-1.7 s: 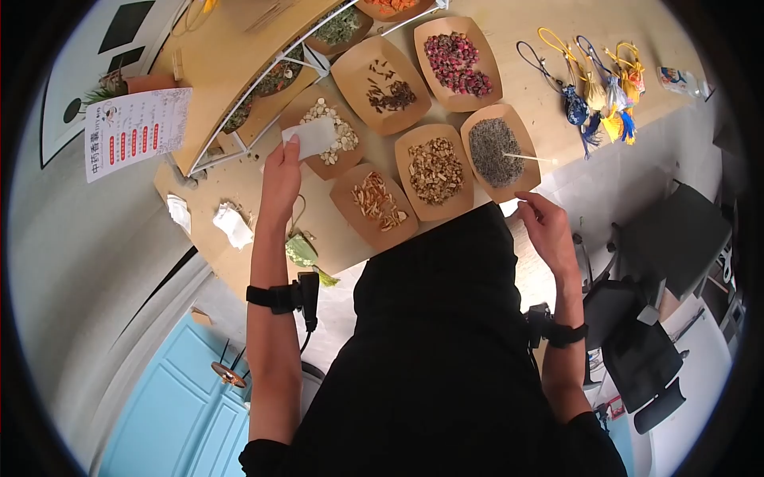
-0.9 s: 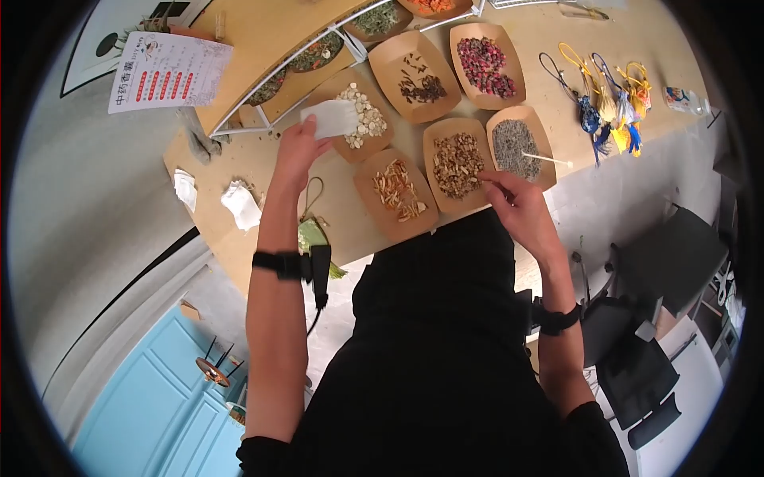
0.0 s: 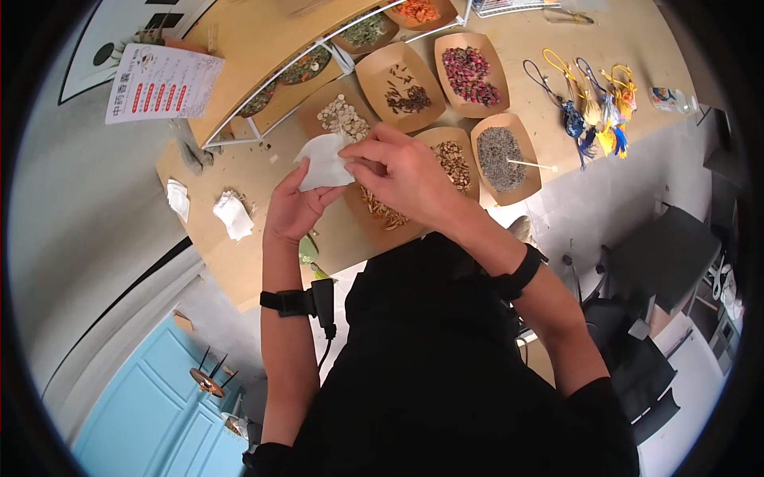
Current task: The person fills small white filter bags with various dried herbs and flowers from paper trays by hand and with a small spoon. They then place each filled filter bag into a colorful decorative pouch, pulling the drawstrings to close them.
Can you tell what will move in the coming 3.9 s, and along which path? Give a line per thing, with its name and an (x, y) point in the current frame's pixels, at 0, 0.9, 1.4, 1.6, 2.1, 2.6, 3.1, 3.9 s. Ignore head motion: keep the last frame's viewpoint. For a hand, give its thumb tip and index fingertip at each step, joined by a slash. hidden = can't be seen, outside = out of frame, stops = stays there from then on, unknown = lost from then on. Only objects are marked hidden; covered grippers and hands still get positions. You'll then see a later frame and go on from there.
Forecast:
white filter bag: (325, 162) (327, 169) (335, 179) (334, 178) (324, 189) (318, 193) (315, 189) (306, 168)
left hand: (298, 160)/(328, 148) (299, 167)/(329, 154) (312, 173)/(341, 162) (308, 171)/(337, 162) (310, 179)/(331, 174) (301, 187)/(324, 178) (294, 185)/(318, 179) (303, 171)/(312, 162)
right hand: (355, 167)/(346, 153) (362, 181)/(361, 172) (360, 187)/(356, 173) (358, 190)/(355, 176) (349, 202)/(346, 185) (343, 204)/(343, 191) (339, 198)/(340, 190) (334, 169)/(336, 161)

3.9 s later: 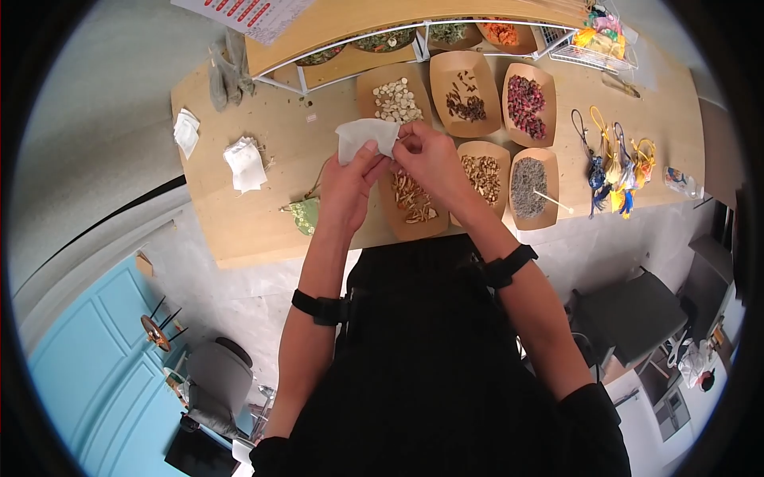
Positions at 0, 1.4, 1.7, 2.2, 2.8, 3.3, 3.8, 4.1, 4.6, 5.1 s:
white filter bag: (366, 137) (360, 122) (363, 123) (367, 125) (375, 123) (372, 122) (370, 135) (375, 136) (393, 162) (395, 160)
left hand: (368, 140)/(372, 134) (351, 126)/(360, 124) (354, 126)/(362, 124) (361, 127)/(367, 124) (369, 124)/(376, 119) (372, 127)/(373, 119) (365, 134)/(364, 126) (382, 127)/(368, 117) (394, 141)/(396, 140) (393, 134)/(395, 139)
right hand: (396, 148)/(397, 141) (400, 125)/(399, 123) (400, 123)/(397, 118) (391, 143)/(391, 136) (395, 140)/(401, 136) (396, 135)/(398, 131) (396, 137)/(394, 127) (396, 142)/(394, 131) (406, 138)/(406, 128) (407, 130)/(402, 129)

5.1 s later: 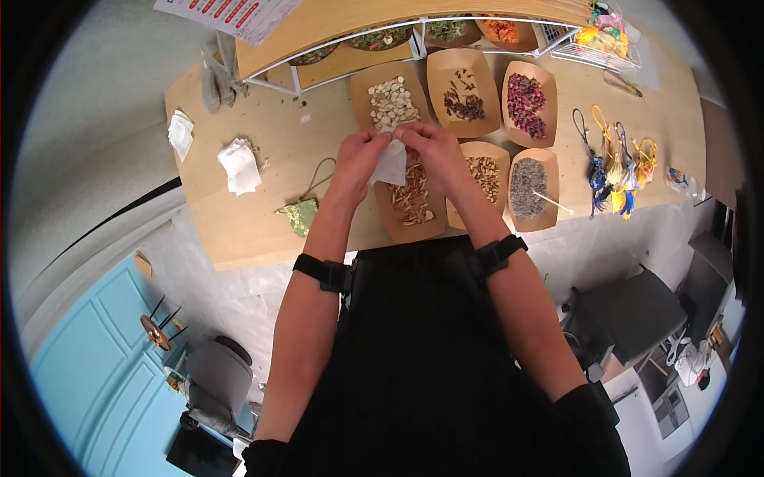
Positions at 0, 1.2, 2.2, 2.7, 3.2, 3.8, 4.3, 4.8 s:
white filter bag: (390, 162) (383, 148) (383, 150) (379, 143) (370, 162) (414, 211) (487, 247) (466, 243)
left hand: (388, 135)/(391, 140) (383, 119)/(390, 127) (385, 118)/(387, 127) (378, 120)/(381, 127) (354, 133)/(371, 141) (384, 201)/(401, 202) (469, 234)/(471, 238) (454, 228)/(451, 223)
right hand: (403, 131)/(398, 130) (397, 129)/(393, 133) (393, 123)/(391, 118) (400, 104)/(396, 114) (385, 157)/(383, 151) (439, 217)/(443, 218) (522, 215)/(513, 201) (478, 227)/(480, 218)

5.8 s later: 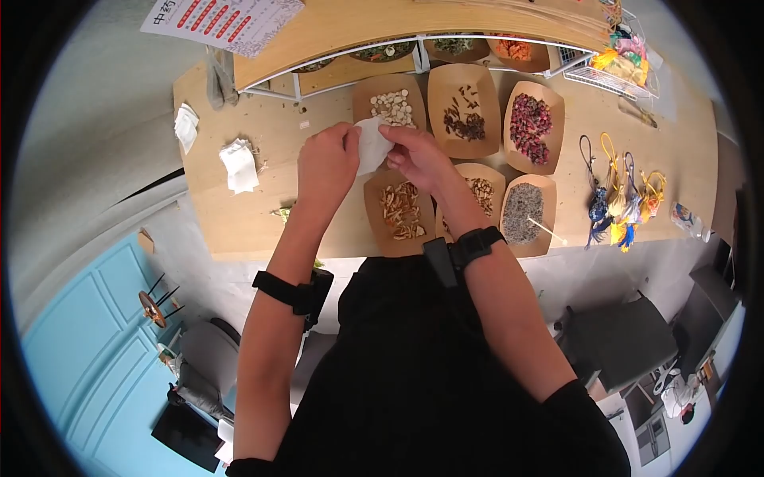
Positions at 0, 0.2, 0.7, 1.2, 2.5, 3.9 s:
white filter bag: (372, 144) (371, 143) (365, 137) (362, 132) (475, 279) (333, 237)
left hand: (357, 131)/(354, 137) (357, 128)/(350, 134) (345, 127)/(346, 137) (344, 132)/(344, 136) (491, 301)/(485, 285) (301, 234)/(290, 224)
right hand: (386, 124)/(385, 136) (390, 127)/(389, 137) (385, 131)/(384, 143) (388, 121)/(383, 130) (512, 316)/(521, 305) (527, 279)/(526, 274)

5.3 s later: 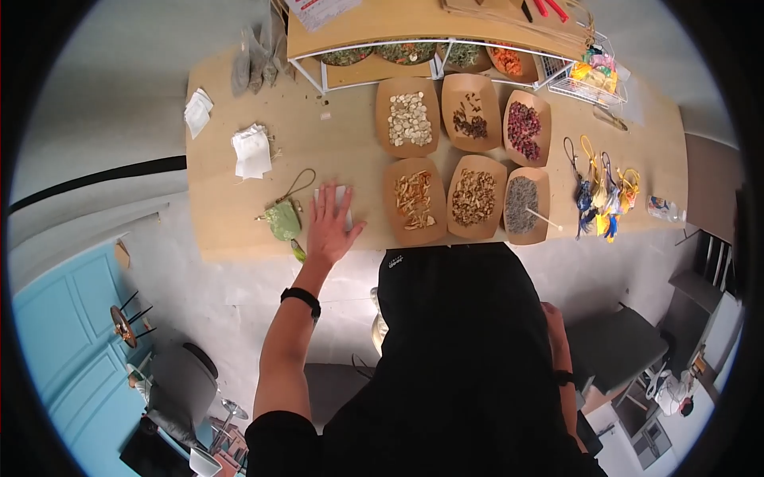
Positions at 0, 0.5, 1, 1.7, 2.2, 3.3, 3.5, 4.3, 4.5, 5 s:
dark blue patterned pouch: (584, 196) (584, 196) (584, 196) (584, 196) (584, 196) (584, 196) (584, 196) (619, 218) (622, 246) (485, 294)
left hand: (359, 222)/(343, 189) (402, 286)/(398, 288) (419, 306)/(415, 309) (444, 303)/(444, 317) unknown
right hand: (536, 303)/(531, 306) (613, 237)/(607, 239) (636, 201)/(639, 204) (586, 197)/(594, 184) (601, 203)/(606, 193) (597, 246)/(598, 241) (603, 229)/(604, 224) (624, 213)/(628, 205) (628, 245)/(634, 212) (551, 304)/(547, 276)

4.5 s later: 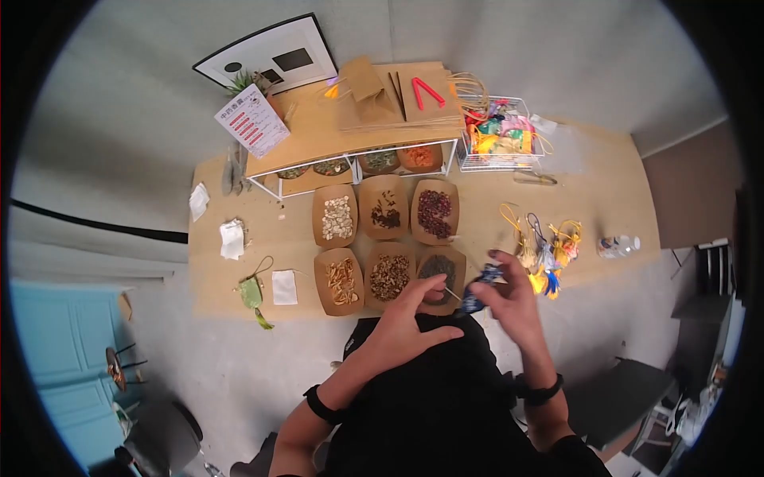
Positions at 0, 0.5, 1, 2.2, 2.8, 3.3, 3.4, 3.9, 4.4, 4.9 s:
dark blue patterned pouch: (481, 290) (326, 326) (342, 323) (482, 290) (512, 250) stops
yellow and red floral pouch: (566, 246) (566, 246) (566, 246) (566, 246) (566, 246) (566, 246) (566, 248) (561, 255) (352, 332) (315, 346)
left hand: (453, 331)/(443, 280) (321, 329)/(330, 312) (343, 327)/(347, 314) (478, 300)/(475, 279) (413, 298)/(407, 289) (394, 306)/(395, 308) (392, 305)/(396, 312) (437, 299)/(437, 298) (351, 335)/(359, 321) (318, 347)/(323, 334)
right hand: (475, 286)/(489, 255) (353, 327)/(352, 309) (360, 334)/(356, 325) (500, 285)/(497, 277) (520, 251)/(524, 241) (574, 249)/(583, 250) (572, 248)/(579, 252) (562, 262)/(558, 256) (383, 331)/(377, 314) (335, 343)/(331, 334)

